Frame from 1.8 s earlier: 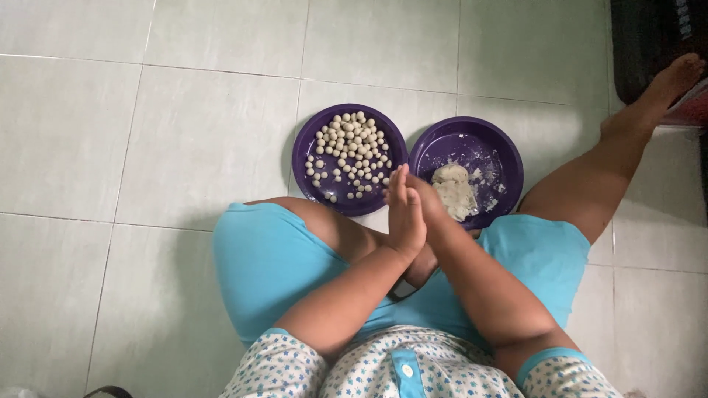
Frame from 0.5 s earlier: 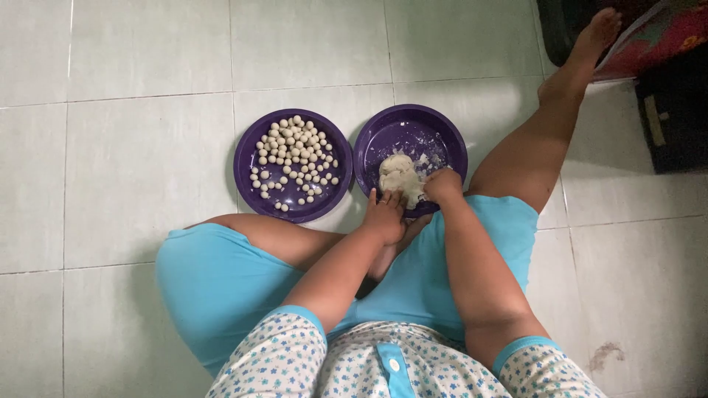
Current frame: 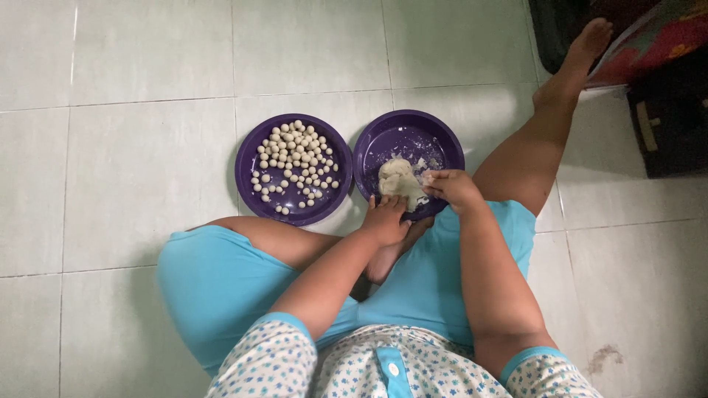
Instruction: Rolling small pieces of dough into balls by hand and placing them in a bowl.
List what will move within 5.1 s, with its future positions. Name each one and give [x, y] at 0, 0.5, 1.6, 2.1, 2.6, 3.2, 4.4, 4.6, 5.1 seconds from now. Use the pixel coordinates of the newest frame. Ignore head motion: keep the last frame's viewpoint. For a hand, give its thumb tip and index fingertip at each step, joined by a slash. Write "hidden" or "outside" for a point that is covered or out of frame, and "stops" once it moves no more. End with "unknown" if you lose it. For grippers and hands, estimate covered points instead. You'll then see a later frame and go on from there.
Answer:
small piece of dough: [426, 178] [398, 178] hidden hidden hidden [366, 220] hidden hidden [365, 230]
left hand: [410, 221]/[405, 198] [349, 174]/[355, 165] [362, 175]/[361, 151] [372, 178]/[365, 154] [349, 183]/[358, 158] [322, 201]/[355, 152] [313, 193]/[338, 147] [317, 190]/[339, 150] [334, 199]/[347, 157]
right hand: [429, 180]/[430, 176] [396, 176]/[393, 173] [414, 154]/[399, 119] [408, 179]/[394, 138] [410, 181]/[395, 143] [398, 197]/[381, 148] [382, 202]/[372, 166] [406, 187]/[388, 145] [404, 200]/[379, 148]

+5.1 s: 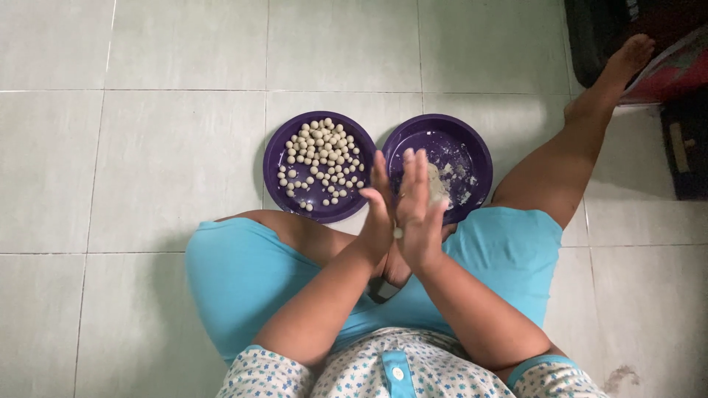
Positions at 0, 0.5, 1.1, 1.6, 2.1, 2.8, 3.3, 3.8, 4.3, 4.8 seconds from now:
left hand: [369, 200]/[382, 159] [372, 191]/[380, 157] [365, 199]/[386, 160] [353, 188]/[369, 153] [367, 196]/[382, 162] [362, 192]/[380, 158] [369, 197]/[385, 161] [349, 196]/[373, 150] [373, 195]/[385, 161] [367, 194]/[384, 160]
right hand: [445, 206]/[419, 152] [436, 209]/[417, 159] [436, 187]/[424, 156] [437, 184]/[423, 155] [425, 184]/[421, 159] [424, 187]/[413, 173] [424, 185]/[412, 170] [419, 196]/[408, 178] [420, 193]/[409, 172] [419, 196]/[410, 172]

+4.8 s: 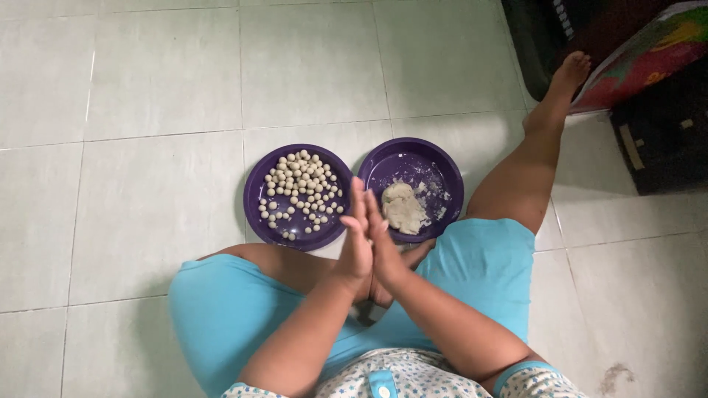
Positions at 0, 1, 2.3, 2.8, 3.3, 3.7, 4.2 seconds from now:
left hand: [341, 218]/[356, 184] [361, 224]/[374, 186] [365, 251]/[372, 205] [374, 239]/[367, 207] [384, 232]/[369, 211] [414, 251]/[398, 228] [416, 242]/[411, 225]
right hand: [393, 215]/[384, 192] [398, 215]/[386, 190] [404, 228]/[387, 194] [345, 229]/[355, 207] [374, 214]/[363, 211] [430, 202]/[432, 200] [419, 207]/[422, 205]

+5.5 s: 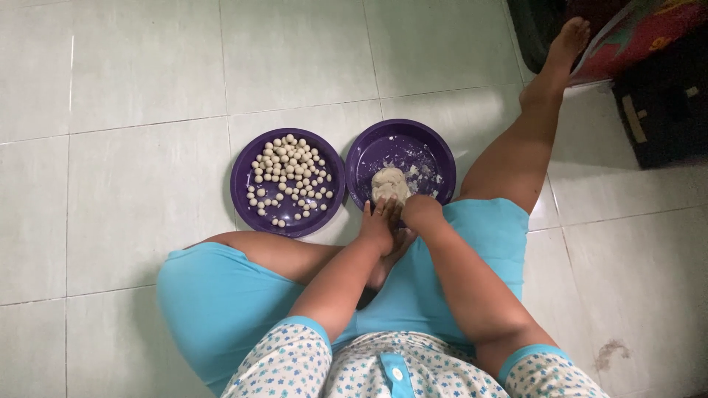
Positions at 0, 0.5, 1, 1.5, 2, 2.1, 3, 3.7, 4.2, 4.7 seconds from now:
small piece of dough: hidden [384, 204] [345, 227] hidden hidden hidden hidden [348, 249] stops
left hand: [395, 232]/[400, 209] [375, 200]/[370, 180] [296, 194]/[352, 170] [314, 221]/[336, 174] [325, 224]/[332, 180] [320, 223]/[327, 180] [336, 231]/[337, 183] [296, 223]/[321, 175] [303, 220]/[327, 173] [305, 227]/[329, 175]
right hand: [410, 217]/[414, 220] [385, 211]/[385, 211] [348, 223]/[347, 219] [357, 192]/[351, 170] [387, 205]/[368, 166] [382, 211]/[365, 174] [393, 200]/[382, 165] [380, 226]/[358, 181] [379, 223]/[360, 183] [370, 226]/[360, 189]

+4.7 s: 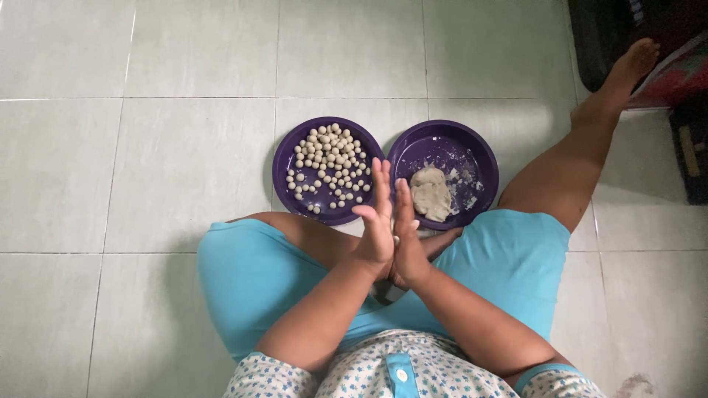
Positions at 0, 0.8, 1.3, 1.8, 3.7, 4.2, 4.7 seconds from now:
small piece of dough: [395, 240] [406, 235] [407, 239] [404, 251] hidden hidden hidden
left hand: [354, 210]/[380, 162] [380, 205]/[393, 173] [382, 220]/[398, 173] [372, 233]/[392, 177] [394, 228]/[409, 185] [388, 235]/[405, 187] [414, 234]/[416, 195]
right hand: [421, 217]/[411, 180] [440, 193]/[432, 164] [438, 203]/[430, 175] [431, 221]/[422, 191] [435, 213]/[420, 180] [452, 202]/[442, 172] [430, 201]/[427, 176]

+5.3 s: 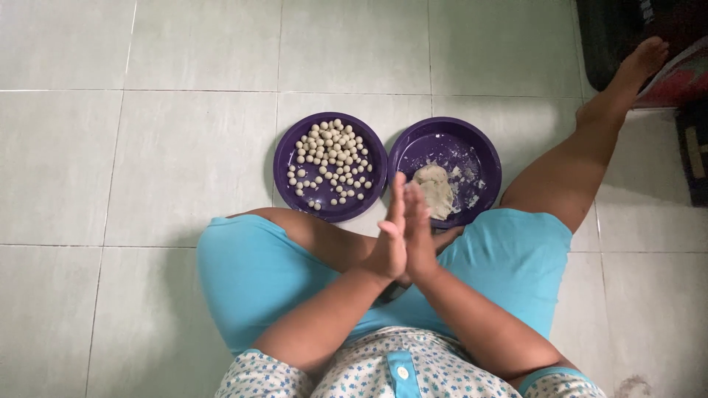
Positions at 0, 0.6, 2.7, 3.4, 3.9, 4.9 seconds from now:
right hand: [442, 211]/[435, 179] [424, 220]/[417, 189] [424, 217]/[407, 188] [440, 207]/[424, 180] [439, 221]/[421, 193] [431, 217]/[418, 178]

